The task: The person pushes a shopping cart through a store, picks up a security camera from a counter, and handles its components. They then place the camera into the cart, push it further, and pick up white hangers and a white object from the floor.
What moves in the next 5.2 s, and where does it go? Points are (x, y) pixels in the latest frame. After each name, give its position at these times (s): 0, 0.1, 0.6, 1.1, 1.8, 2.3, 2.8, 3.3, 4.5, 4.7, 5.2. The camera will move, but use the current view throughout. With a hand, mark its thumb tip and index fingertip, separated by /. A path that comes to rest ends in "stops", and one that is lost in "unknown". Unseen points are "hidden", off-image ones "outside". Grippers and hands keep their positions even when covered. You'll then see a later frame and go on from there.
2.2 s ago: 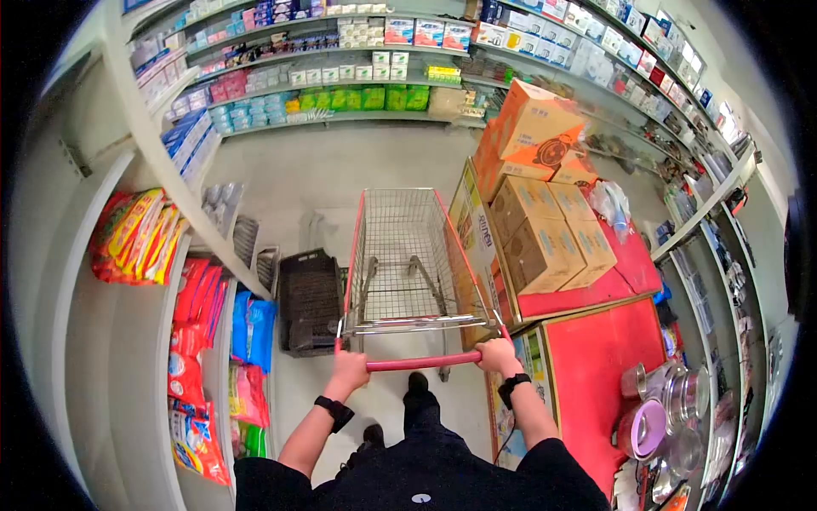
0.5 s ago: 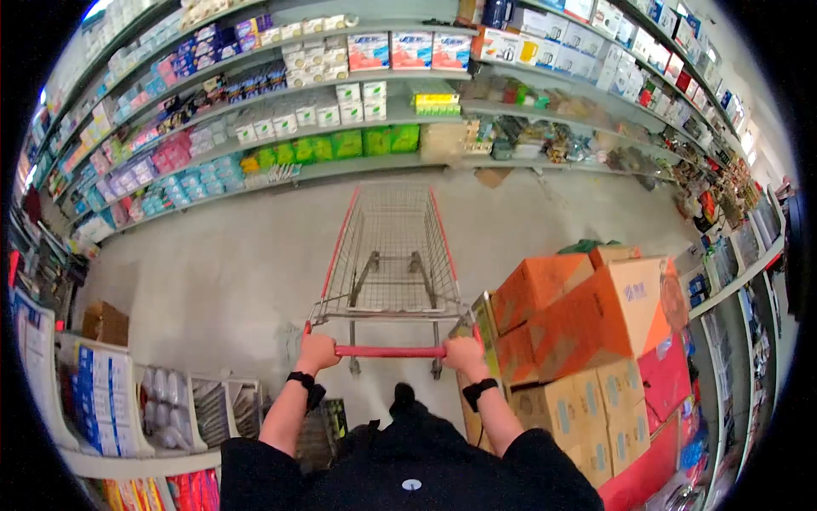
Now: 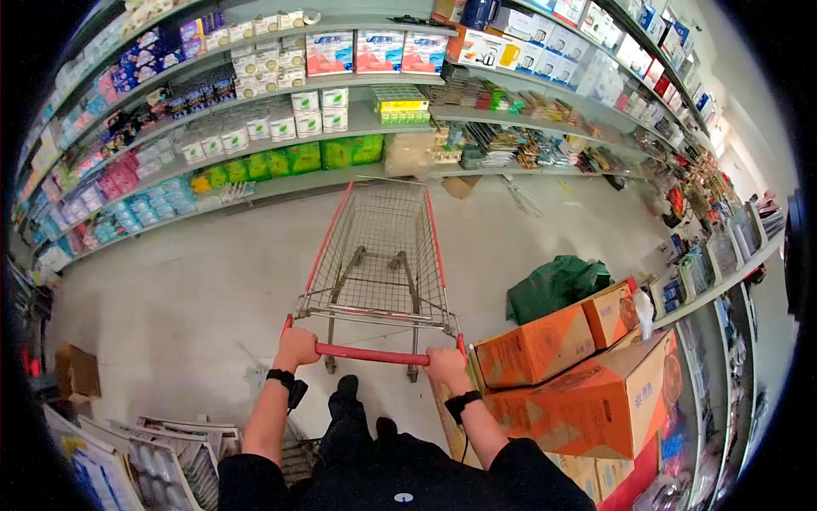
wire shopping cart with red handle: (380, 259) (380, 244) (413, 199) (463, 171) (496, 150) (534, 155) (562, 157) (584, 158) (625, 166) (630, 167) (642, 171)
left hand: (316, 351)/(309, 349) (314, 331)/(309, 328) (335, 252)/(332, 249) (384, 194)/(380, 193) (432, 151)/(431, 149) (468, 142)/(467, 141) (509, 143)/(508, 142) (542, 147)/(542, 147) (598, 156)/(597, 155) (603, 157)/(602, 157) (619, 160)/(617, 158)
right hand: (425, 366)/(431, 360) (421, 352)/(429, 348) (424, 296)/(432, 297) (450, 248)/(457, 250) (473, 204)/(477, 209) (498, 182)/(502, 188) (535, 183)/(538, 187) (568, 185)/(571, 189) (619, 187)/(620, 189) (623, 187)/(625, 190) (636, 186)/(637, 188)

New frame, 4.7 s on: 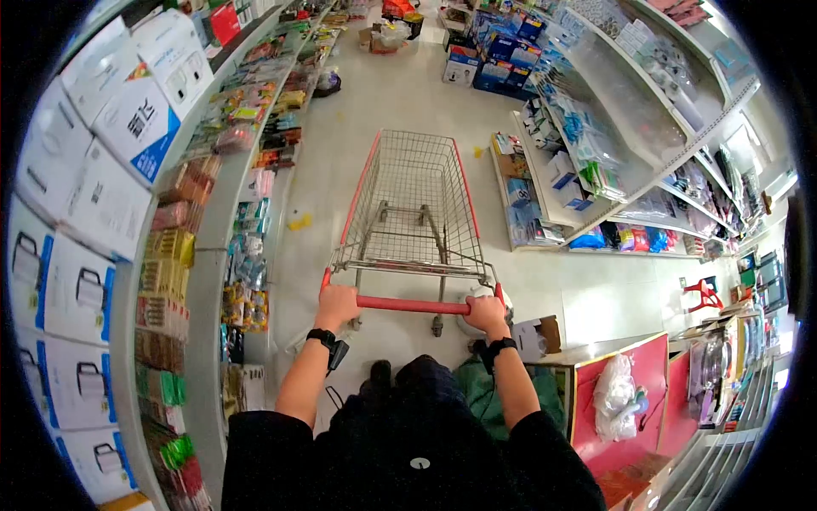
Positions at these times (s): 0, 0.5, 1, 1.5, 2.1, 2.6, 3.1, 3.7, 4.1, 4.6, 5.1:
wire shopping cart with red handle: (411, 211) (416, 132) (410, 85) (399, 68) (409, 71) (397, 78) (376, 108) (354, 141) (354, 171) (360, 188) (362, 186)
bunch of white wire hangers: (296, 342) (296, 342) (296, 342) (296, 342) (296, 342) (296, 342) (296, 342) (296, 342) (296, 342) (296, 342) (322, 347)
left hand: (355, 306)/(349, 301) (360, 200)/(353, 200) (367, 138)/(362, 138) (375, 111)/(371, 111) (434, 108)/(430, 107) (429, 126)/(421, 126) (353, 330)/(355, 336) (330, 339)/(326, 341) (307, 356)/(302, 347) (310, 353)/(310, 343) (314, 354)/(311, 346)
right hand: (465, 311)/(471, 309) (454, 213)/(458, 211) (449, 143)/(452, 143) (447, 108)/(452, 109) (478, 94)/(477, 92) (454, 109)/(454, 105) (440, 126)/(443, 119) (426, 170)/(428, 162) (427, 187)/(434, 177) (425, 198)/(430, 193) (427, 200)/(432, 196)

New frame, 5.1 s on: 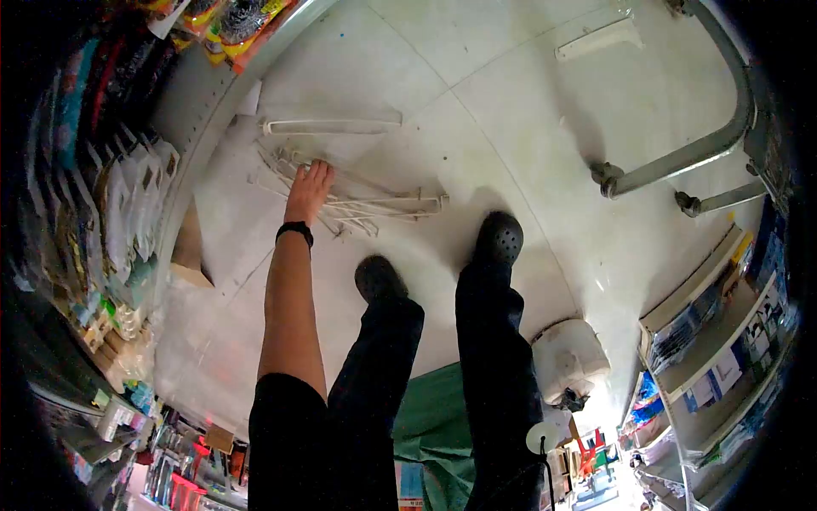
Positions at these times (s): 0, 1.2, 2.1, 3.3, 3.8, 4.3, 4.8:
wire shopping cart with red handle: (763, 141) (770, 157) hidden hidden hidden hidden hidden
bunch of white wire hangers: (347, 185) (377, 191) hidden hidden hidden hidden hidden
left hand: (317, 187)/(327, 165) (345, 214)/(357, 181) unknown

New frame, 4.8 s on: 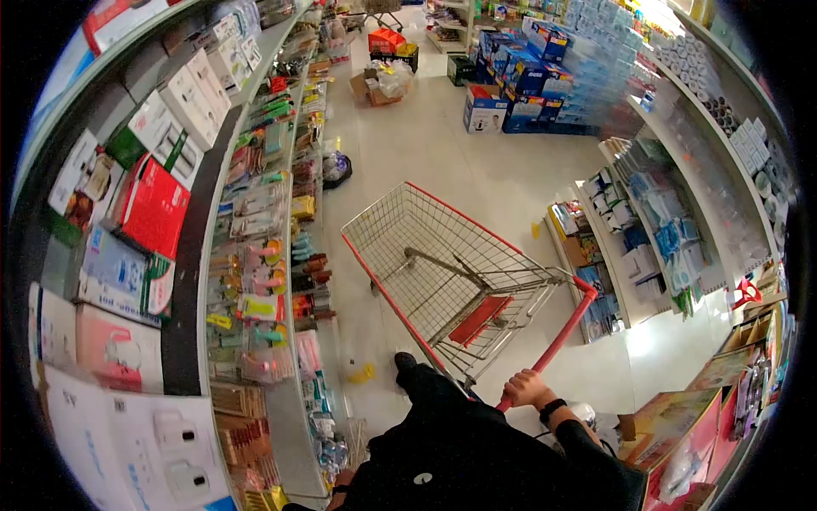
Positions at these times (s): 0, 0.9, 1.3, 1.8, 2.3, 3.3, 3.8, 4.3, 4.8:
wire shopping cart with red handle: (453, 281) (410, 211) (407, 205) (427, 208) (444, 206) (424, 238) (438, 247) (450, 237) (442, 231)
bunch of white wire hangers: (356, 445) (314, 336) (328, 313) (355, 240) (428, 232) (408, 257) stops
left hand: (352, 465)/(345, 473) (313, 331)/(294, 331) (320, 303)/(302, 299) (330, 211)/(314, 197) (416, 205)/(412, 190) (389, 396)/(384, 398) (406, 400)/(398, 401) (403, 382)/(393, 382) (406, 384)/(405, 384)
right hand: (508, 393)/(512, 390) (485, 301)/(490, 295) (485, 284)/(490, 278) (517, 273)/(522, 268) (539, 262)/(543, 255) (533, 265)/(534, 260) (533, 273)/(532, 268) (516, 276)/(515, 271) (520, 268)/(519, 263)

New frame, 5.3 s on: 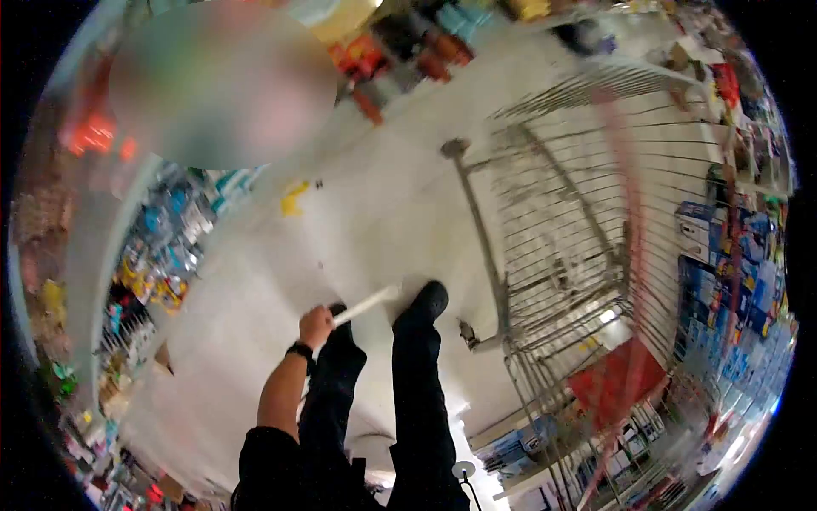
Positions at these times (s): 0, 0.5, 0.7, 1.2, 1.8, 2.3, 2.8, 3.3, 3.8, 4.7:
wire shopping cart with red handle: (594, 268) (672, 364) (705, 409) (706, 412) (746, 339) (758, 246) (757, 221) (724, 226) (707, 225) (706, 215)
flat white shelf bracket: (364, 305) (486, 485) (767, 372) (770, 240) stops
single white wire hanger: hidden hidden hidden hidden hidden hidden (562, 49) (562, 49) (564, 45) (546, 60)
left hand: (331, 322)/(328, 322) outside unknown
right hand: (598, 510)/(606, 504) outside outside outside outside (680, 473)/(683, 475) (745, 385)/(747, 391) (757, 334)/(758, 330) (737, 238)/(739, 243) (727, 230)/(732, 232)

